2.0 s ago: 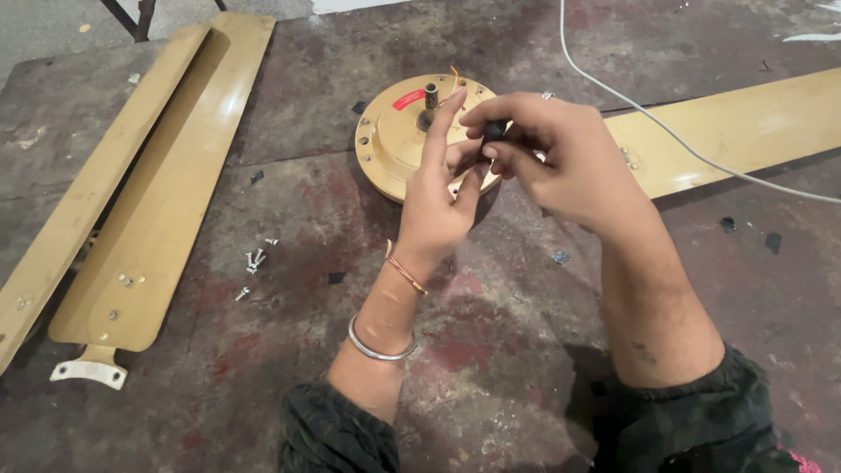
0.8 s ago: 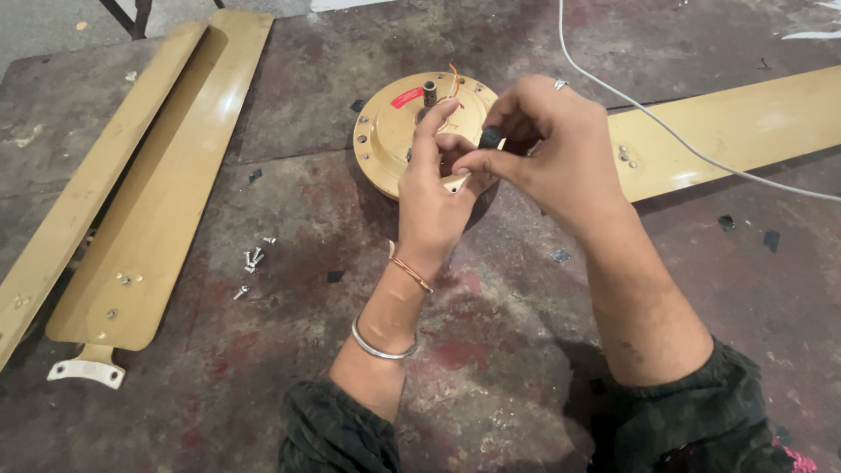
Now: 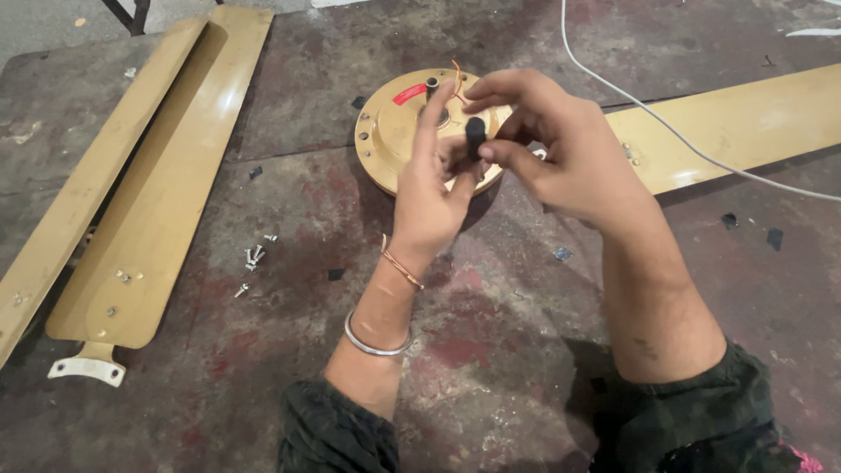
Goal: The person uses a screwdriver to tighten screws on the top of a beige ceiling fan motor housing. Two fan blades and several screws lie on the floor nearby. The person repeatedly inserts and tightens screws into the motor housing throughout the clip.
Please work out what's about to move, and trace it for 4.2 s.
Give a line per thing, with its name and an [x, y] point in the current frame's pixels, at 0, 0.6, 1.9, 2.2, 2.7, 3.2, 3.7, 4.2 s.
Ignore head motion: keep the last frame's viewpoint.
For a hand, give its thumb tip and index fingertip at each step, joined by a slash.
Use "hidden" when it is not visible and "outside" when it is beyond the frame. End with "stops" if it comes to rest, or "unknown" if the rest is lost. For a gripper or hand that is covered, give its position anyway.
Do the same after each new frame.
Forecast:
black-handled screwdriver: [474, 142] [492, 142] [490, 136] [491, 139] [491, 137] [485, 137] [490, 129] [490, 129]
left hand: [481, 165]/[447, 83] [471, 170]/[450, 87] [475, 162]/[449, 93] [491, 172]/[458, 104] [490, 171]/[460, 99] [460, 168]/[445, 112] [488, 216]/[451, 134] [466, 208]/[450, 138]
right hand: [492, 154]/[488, 104] [489, 158]/[489, 107] [482, 138]/[476, 97] [467, 138]/[482, 99] [467, 132]/[479, 95] [485, 138]/[458, 101] [482, 128]/[469, 73] [504, 102]/[486, 45]

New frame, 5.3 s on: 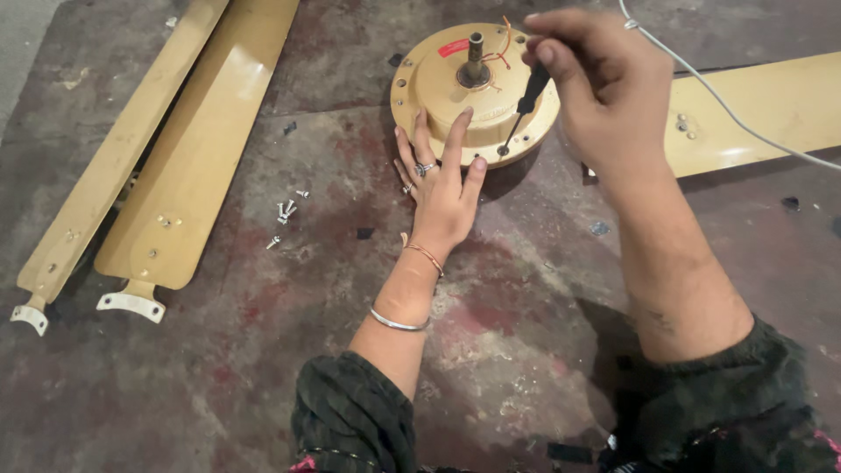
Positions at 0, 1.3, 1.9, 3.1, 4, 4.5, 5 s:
black-handled screwdriver: [530, 97] [539, 91] [535, 88] [540, 81] [545, 88] [542, 90] [539, 81]
left hand: [482, 162]/[469, 118] [499, 172]/[467, 117] stops
right hand: [547, 52]/[541, 27] [534, 60]/[550, 19] [534, 66]/[542, 13] [546, 52]/outside [539, 60]/[539, 16] [528, 72]/[541, 16] [529, 70]/outside

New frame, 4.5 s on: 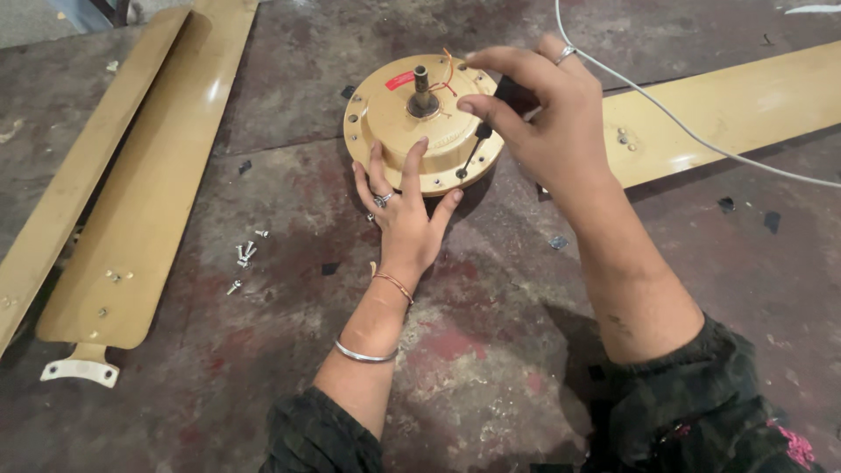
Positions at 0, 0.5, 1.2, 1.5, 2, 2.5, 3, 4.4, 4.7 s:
right hand: [474, 107]/[480, 56] [473, 107]/[470, 33] [463, 110]/[466, 51] [480, 96]/[471, 55] [467, 107]/[467, 60] [466, 109]/[471, 56] [462, 111]/[473, 45] [481, 95]/[470, 45] [469, 107]/[468, 56]

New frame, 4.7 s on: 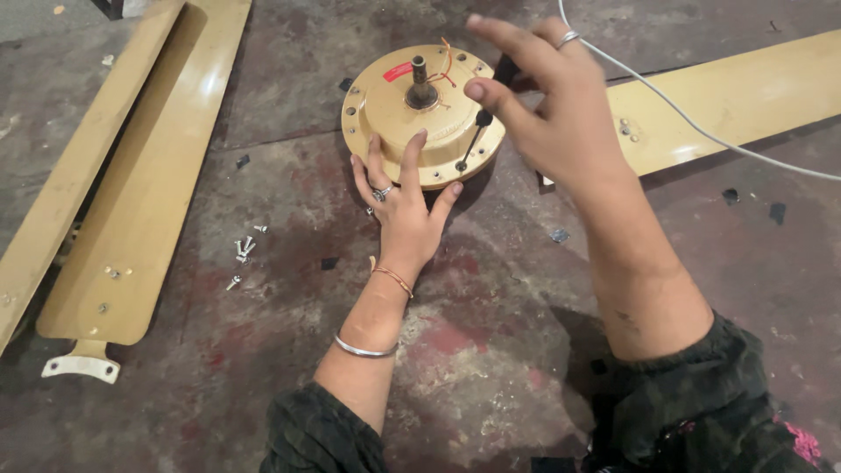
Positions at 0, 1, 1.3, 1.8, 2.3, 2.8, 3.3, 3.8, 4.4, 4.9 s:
black-handled screwdriver: [488, 112] [487, 105] [499, 99] [606, 70] [513, 99] [482, 129] [482, 132] [457, 106] [443, 106] [464, 121]
left hand: [460, 187]/[421, 135] [461, 185]/[421, 135] [462, 188]/[421, 139] [450, 184]/[409, 136] [441, 188]/[407, 143] [420, 154]/[426, 115] [414, 120]/[430, 78] [464, 142]/[460, 91] [454, 127]/[426, 91] [478, 141]/[449, 100]
right hand: [472, 97]/[471, 44] [471, 118]/[476, 68] [482, 73]/[517, 46] [602, 24]/[638, 11] [520, 92]/[525, 43] [482, 125]/[478, 77] [485, 127]/[477, 81] [461, 105]/[442, 12] [431, 102]/[423, 51] [452, 90]/[479, 68]

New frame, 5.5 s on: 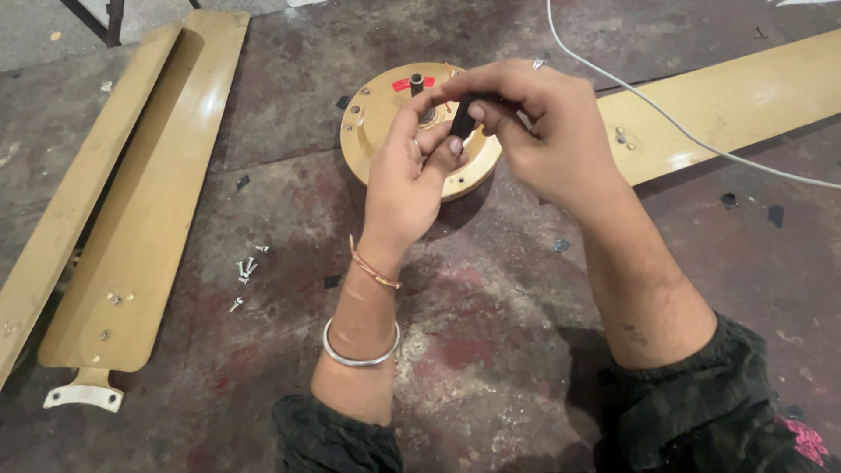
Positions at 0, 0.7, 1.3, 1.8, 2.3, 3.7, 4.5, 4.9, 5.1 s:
left hand: [454, 143]/[445, 98] [477, 153]/[457, 112] [472, 147]/[433, 94] [446, 149]/[434, 90] [462, 146]/[432, 86] [465, 142]/[423, 74] [454, 144]/[413, 66] [474, 151]/[424, 70] [459, 145]/[417, 68]
right hand: [476, 107]/[454, 84] [429, 118]/[493, 102] [458, 111]/[459, 83] [471, 127]/[454, 97] [452, 135]/[465, 91] [446, 131]/[481, 88] [460, 128]/[459, 80] [439, 127]/[475, 95] [442, 125]/[458, 77]

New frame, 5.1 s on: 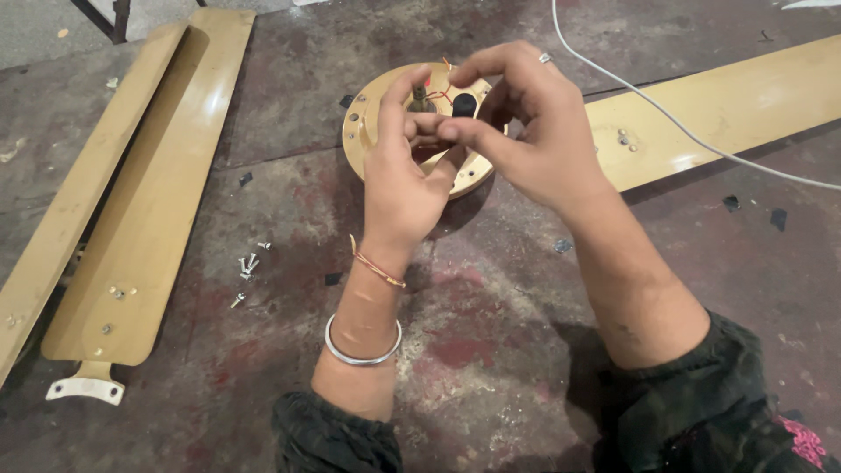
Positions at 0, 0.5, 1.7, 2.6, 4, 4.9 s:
left hand: [462, 147]/[422, 70] [466, 155]/[449, 105] [467, 154]/[438, 61] [479, 156]/[452, 98] [476, 152]/[447, 112] [459, 150]/[448, 103]
right hand: [445, 127]/[462, 79] [449, 117]/[483, 96] [457, 119]/[449, 90] [461, 120]/[469, 93] [447, 122]/[477, 99] [463, 133]/[454, 93]

